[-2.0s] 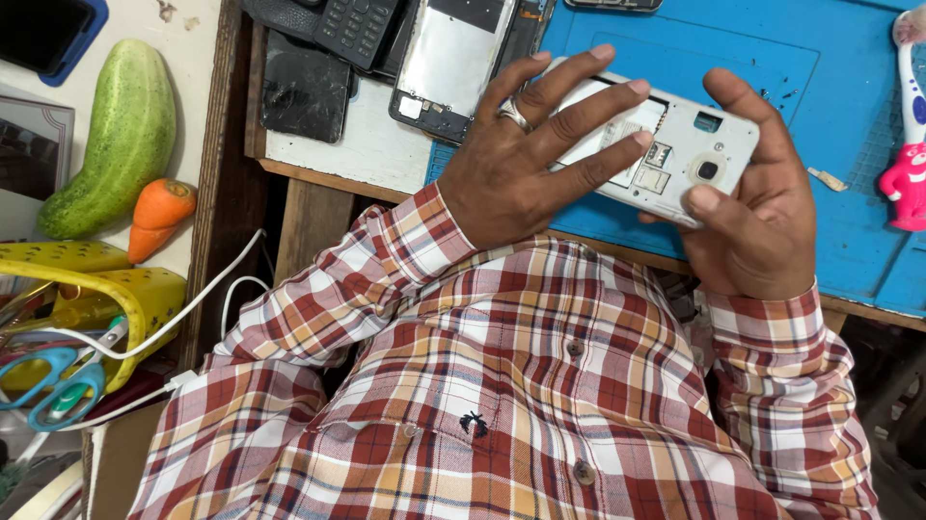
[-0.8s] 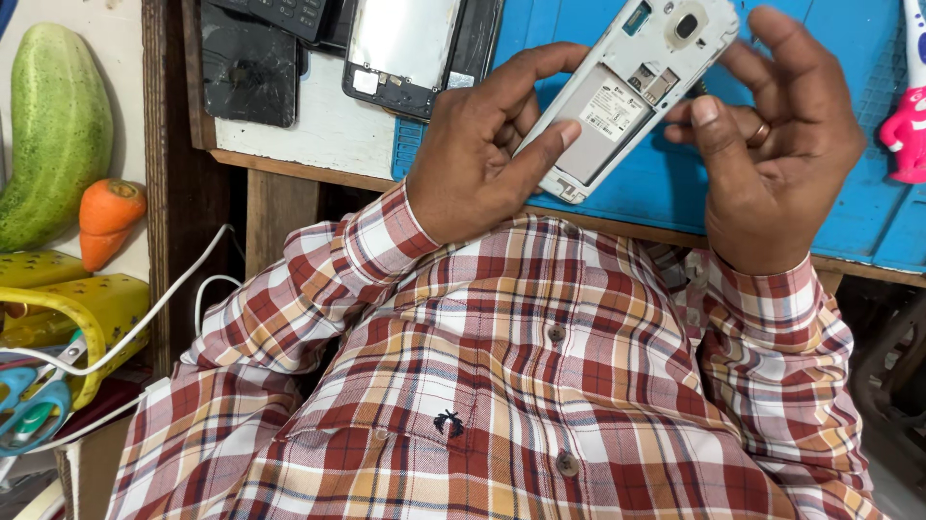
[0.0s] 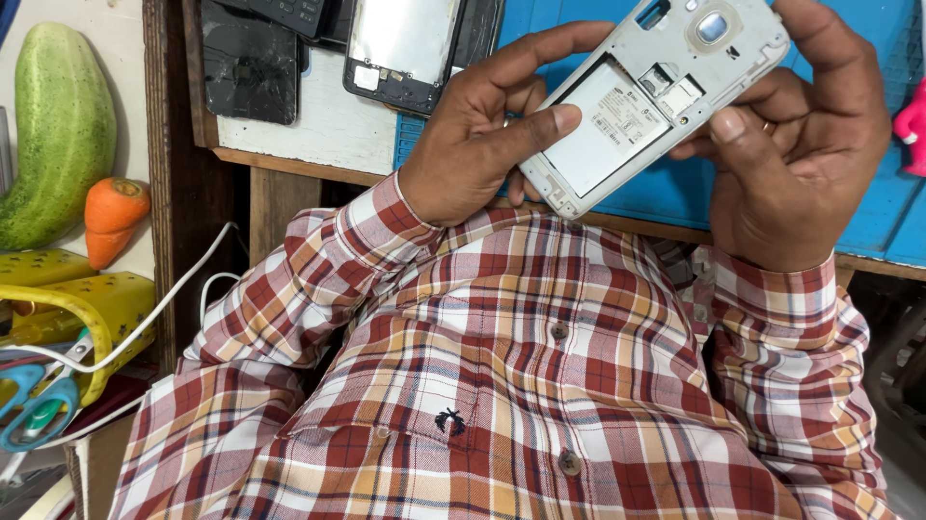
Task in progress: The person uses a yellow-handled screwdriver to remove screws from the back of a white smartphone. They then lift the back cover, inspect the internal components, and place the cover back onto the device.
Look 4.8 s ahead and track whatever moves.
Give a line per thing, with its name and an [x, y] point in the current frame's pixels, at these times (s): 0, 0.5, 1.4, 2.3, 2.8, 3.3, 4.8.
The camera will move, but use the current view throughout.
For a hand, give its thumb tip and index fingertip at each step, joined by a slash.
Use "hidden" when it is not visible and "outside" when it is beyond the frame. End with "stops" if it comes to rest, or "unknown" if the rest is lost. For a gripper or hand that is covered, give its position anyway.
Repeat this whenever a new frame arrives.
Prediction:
white smartphone: [651, 95] [660, 94] [676, 92] [660, 83] [613, 73] [631, 77] [643, 92]
left hand: [573, 116]/[588, 36] [574, 112]/[592, 34] [589, 134]/[612, 54] [590, 130]/[603, 30] [604, 146]/[575, 11] [611, 166]/[606, 37] [618, 153]/[602, 17]
right hand: [719, 106]/[781, 13] [659, 136]/outside [658, 146]/[844, 10] [660, 129]/outside [611, 187]/[616, 160] [603, 208]/[615, 197] [615, 192]/[615, 171]

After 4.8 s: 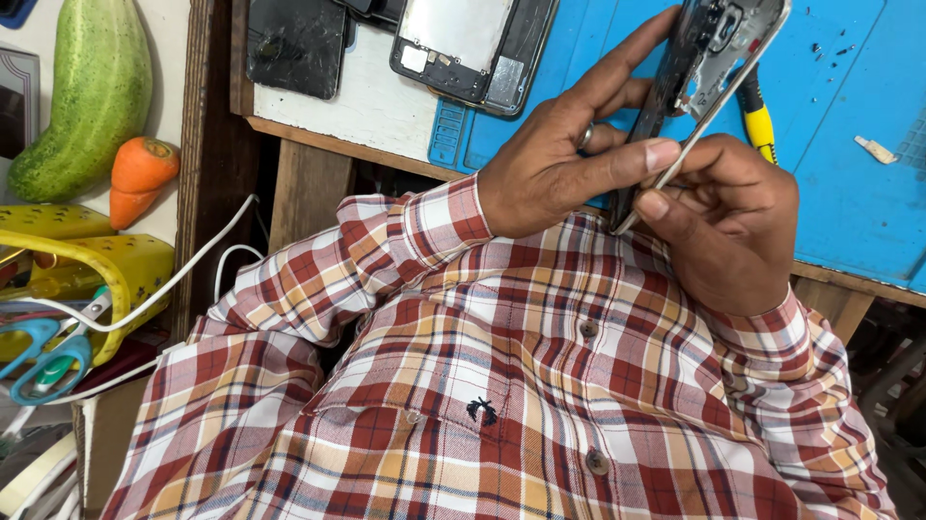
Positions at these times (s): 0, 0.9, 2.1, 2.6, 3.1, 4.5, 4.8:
white smartphone: [690, 98] [638, 71] [651, 80] [668, 69] [663, 67] [714, 114] [705, 108]
left hand: [659, 157]/[654, 18] [624, 96]/outside [605, 54]/[688, 81] [606, 38]/[691, 45] [599, 32]/[673, 57] [687, 176]/[729, 20] [669, 170]/[689, 7]
right hand: [649, 196]/[651, 176] [613, 189]/[641, 154] [580, 197]/[615, 164] [581, 183]/[614, 156] [575, 162]/[609, 136] [676, 127]/[744, 87] [672, 141]/[734, 102]

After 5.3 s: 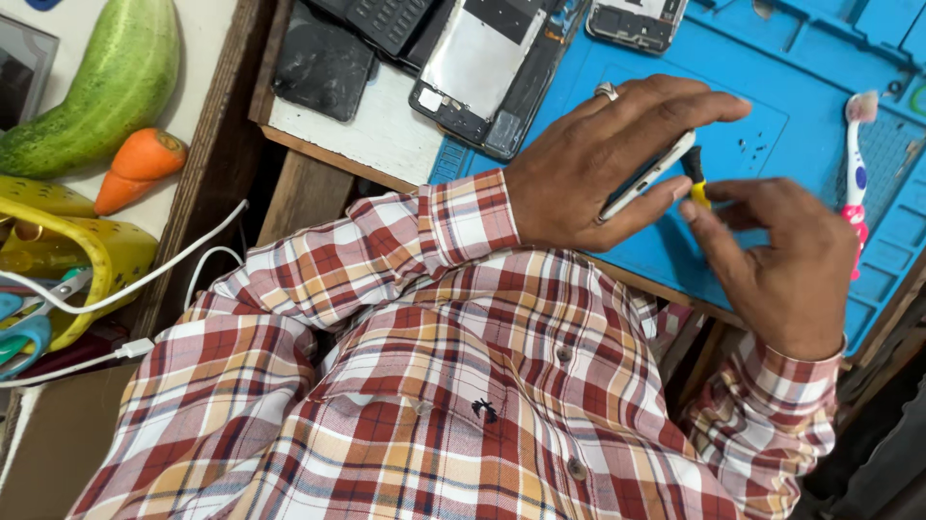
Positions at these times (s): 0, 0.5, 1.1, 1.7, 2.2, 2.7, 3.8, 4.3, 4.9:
white smartphone: [647, 178] [656, 167] [702, 201] [703, 206] [702, 205] [700, 202] [711, 180] [714, 157] [727, 157]
yellow and black screwdriver: [699, 194] [762, 184] outside outside [889, 310] [895, 289] outside outside outside
left hand: [675, 192]/[720, 111] [667, 173]/[732, 92] [693, 209]/[798, 134] [713, 203]/[796, 140] [698, 209]/[798, 140] [691, 204]/[791, 136] [709, 202]/[801, 120] [705, 179]/[801, 102] [721, 184]/[798, 116]
right hand: [689, 214]/[719, 195] [750, 196]/[773, 185] [920, 308]/outside [908, 316]/outside [853, 323]/outside [842, 262]/outside [841, 190]/[875, 183] [845, 174]/[878, 150] [852, 174]/[879, 152]

